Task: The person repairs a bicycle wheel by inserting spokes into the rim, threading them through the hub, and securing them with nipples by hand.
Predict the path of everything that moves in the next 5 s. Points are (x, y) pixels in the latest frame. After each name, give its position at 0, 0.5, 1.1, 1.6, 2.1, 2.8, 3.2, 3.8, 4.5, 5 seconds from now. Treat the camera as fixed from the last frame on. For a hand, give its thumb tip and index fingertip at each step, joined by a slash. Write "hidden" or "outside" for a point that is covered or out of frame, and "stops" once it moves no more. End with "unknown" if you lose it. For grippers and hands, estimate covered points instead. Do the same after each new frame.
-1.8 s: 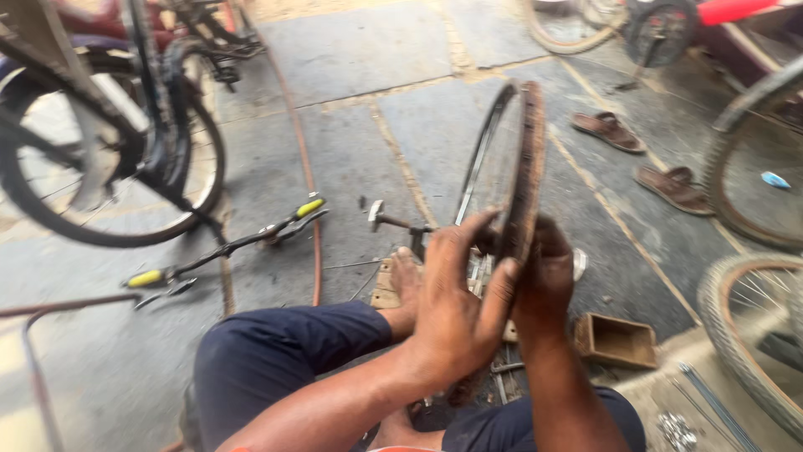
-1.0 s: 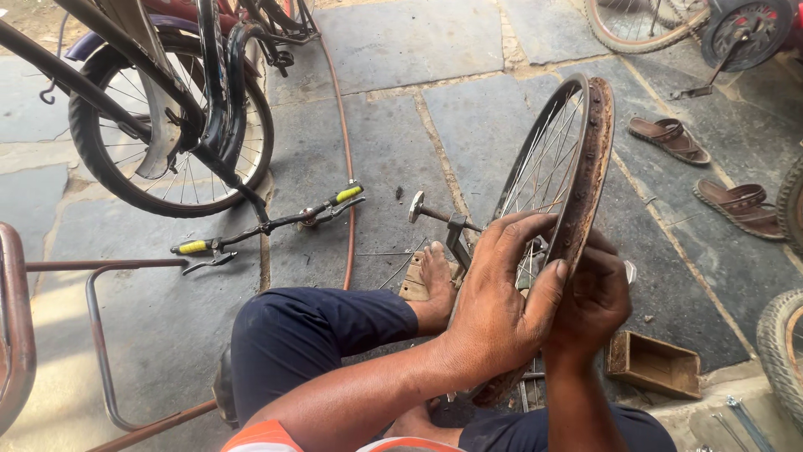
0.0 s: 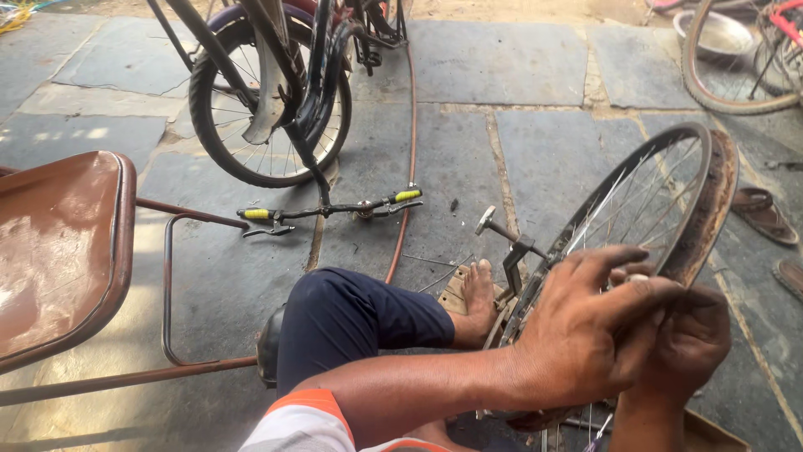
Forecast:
rusty spoked bicycle wheel: (615, 257) (635, 284) (659, 289) (665, 293) (649, 290) (650, 271) (646, 281) (638, 285) stops
round metal spoke wrench: hidden (666, 291) (667, 291) (649, 284) hidden hidden hidden hidden hidden hidden
left hand: (652, 321)/(667, 291) (625, 297)/(637, 250) (639, 287)/(633, 242) (647, 293)/(637, 247) (638, 296)/(645, 247) (649, 300)/(648, 257) (650, 299)/(641, 237) (639, 290)/(629, 241) (631, 296)/(623, 240) (632, 291)/(621, 259)
right hand: (654, 296)/(658, 296) (648, 298)/(678, 300) (637, 294)/(670, 292) (632, 300)/(651, 287) (650, 307)/(659, 290) (661, 277)/(651, 260) (677, 280)/(634, 272) (653, 291)/(623, 268) (655, 279)/(610, 271) (618, 290)/(649, 264)

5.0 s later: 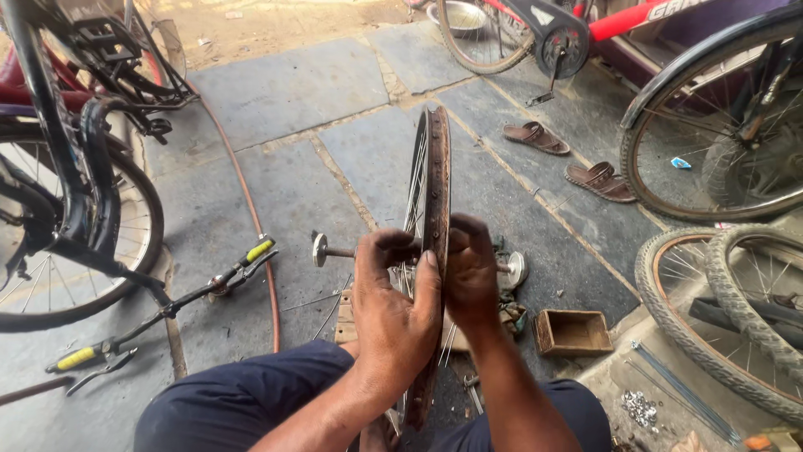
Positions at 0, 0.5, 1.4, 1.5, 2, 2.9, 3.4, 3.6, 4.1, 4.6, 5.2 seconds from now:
rusty spoked bicycle wheel: (427, 251) (437, 254) (432, 258) (431, 258) (430, 254) (450, 233) (450, 243) (449, 247) (449, 257) (440, 275) (426, 274)
left hand: (428, 258)/(411, 234) (433, 260)/(412, 213) (432, 264)/(426, 229) (433, 264)/(432, 232) (435, 263)/(442, 235) (470, 281)/(478, 242) unknown
right hand: (432, 257)/(446, 223) (458, 219)/(435, 208) (457, 231)/(437, 230) (458, 229)/(436, 230) (465, 234)/(431, 222) (440, 259)/(424, 234) unknown

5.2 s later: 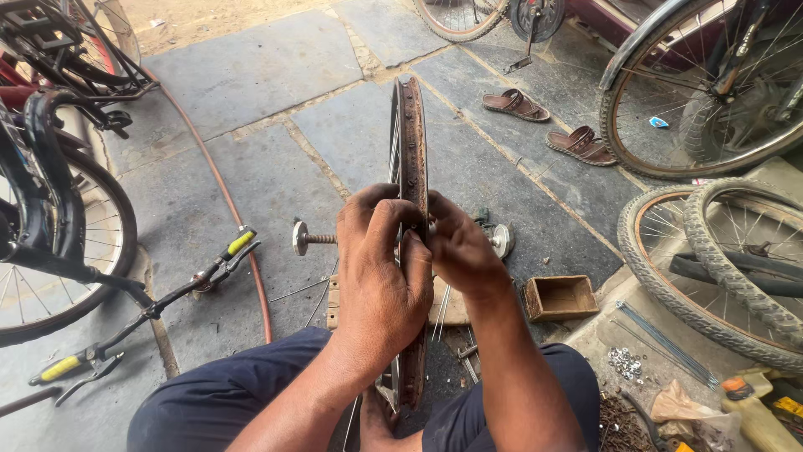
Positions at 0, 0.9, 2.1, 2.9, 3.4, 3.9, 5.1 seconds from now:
rusty spoked bicycle wheel: (406, 239) (409, 235) (415, 233) (419, 238) (420, 236) (454, 251) (448, 253)
round metal spoke wrench: hidden hidden hidden hidden (502, 239) (527, 274) hidden
left hand: (412, 240)/(413, 214) (414, 236)/(415, 210) (415, 239)/(415, 215) (421, 238)/(423, 219) (419, 219)/(416, 216) (418, 252)/(427, 253) (503, 335)/(503, 327)
right hand: (432, 228)/(403, 210) (432, 205)/(418, 213) (435, 206)/(409, 210) (424, 215)/(407, 214) (467, 221)/(464, 205) (508, 253)/(516, 247) (632, 375)/(622, 374)

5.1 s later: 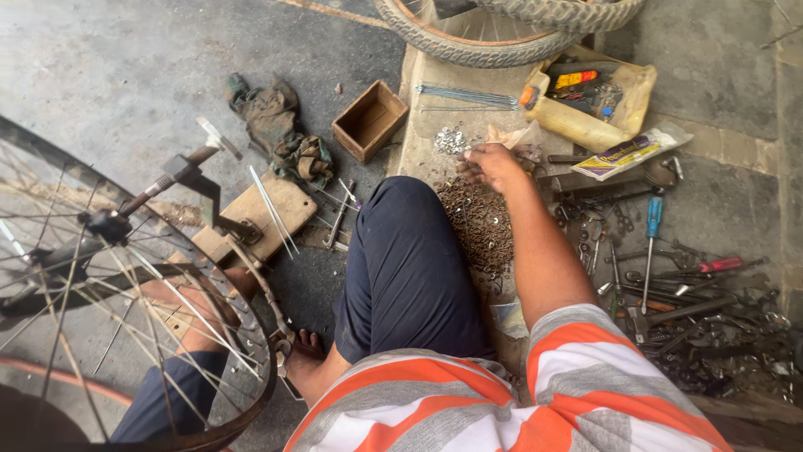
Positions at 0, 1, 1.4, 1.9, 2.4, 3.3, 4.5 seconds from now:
rusty spoked bicycle wheel: (107, 276) outside outside outside outside (21, 364) (82, 304)
round metal spoke wrench: hidden (263, 141) outside hidden hidden hidden hidden
left hand: (275, 292)/(279, 272) outside outside outside outside outside (28, 252)/(28, 191)
right hand: (464, 156)/(458, 160) (213, 148)/(196, 131) outside outside outside outside outside

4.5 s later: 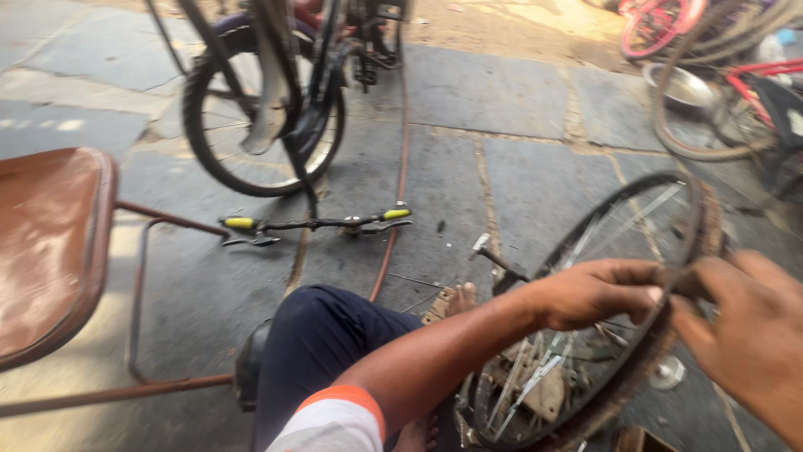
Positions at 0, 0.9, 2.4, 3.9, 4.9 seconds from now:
rusty spoked bicycle wheel: (590, 314) (596, 304) (631, 304) (652, 309) (646, 305)
round metal spoke wrench: hidden (612, 387) (688, 313) hidden hidden
left hand: (653, 304)/(675, 294) (634, 274)/(654, 273) (641, 275)/(642, 271) (667, 287)/(666, 256) (667, 281)/(662, 249)
right hand: (663, 296)/(682, 284) (620, 387)/(614, 372) (654, 315)/(691, 312) (658, 314)/(667, 304) (631, 271)/(632, 256)

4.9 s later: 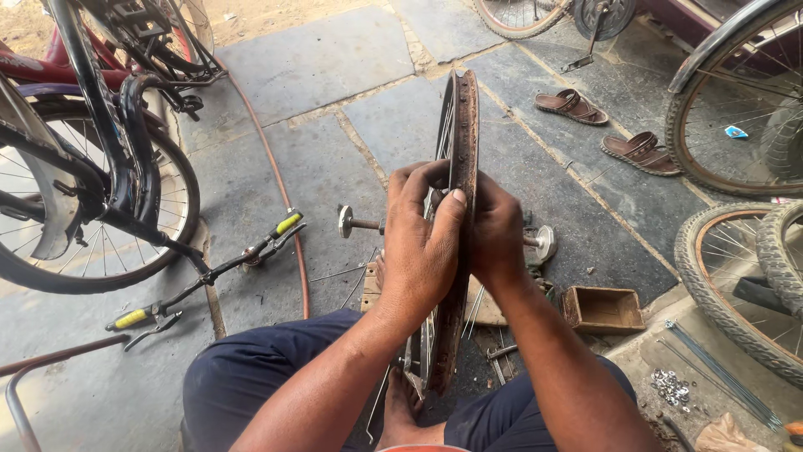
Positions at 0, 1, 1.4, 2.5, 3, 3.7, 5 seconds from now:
left hand: (454, 196)/(445, 165) (453, 203)/(447, 174) (450, 204)/(444, 172) (454, 205)/(441, 173) (454, 208)/(444, 177) (453, 207)/(444, 177) (453, 234)/(441, 179)
right hand: (443, 195)/(444, 179) (446, 200)/(442, 190) (460, 222)/(450, 194) (460, 213)/(478, 222) (447, 231)/(434, 202) (451, 222)/(469, 217) (438, 222)/(442, 202)

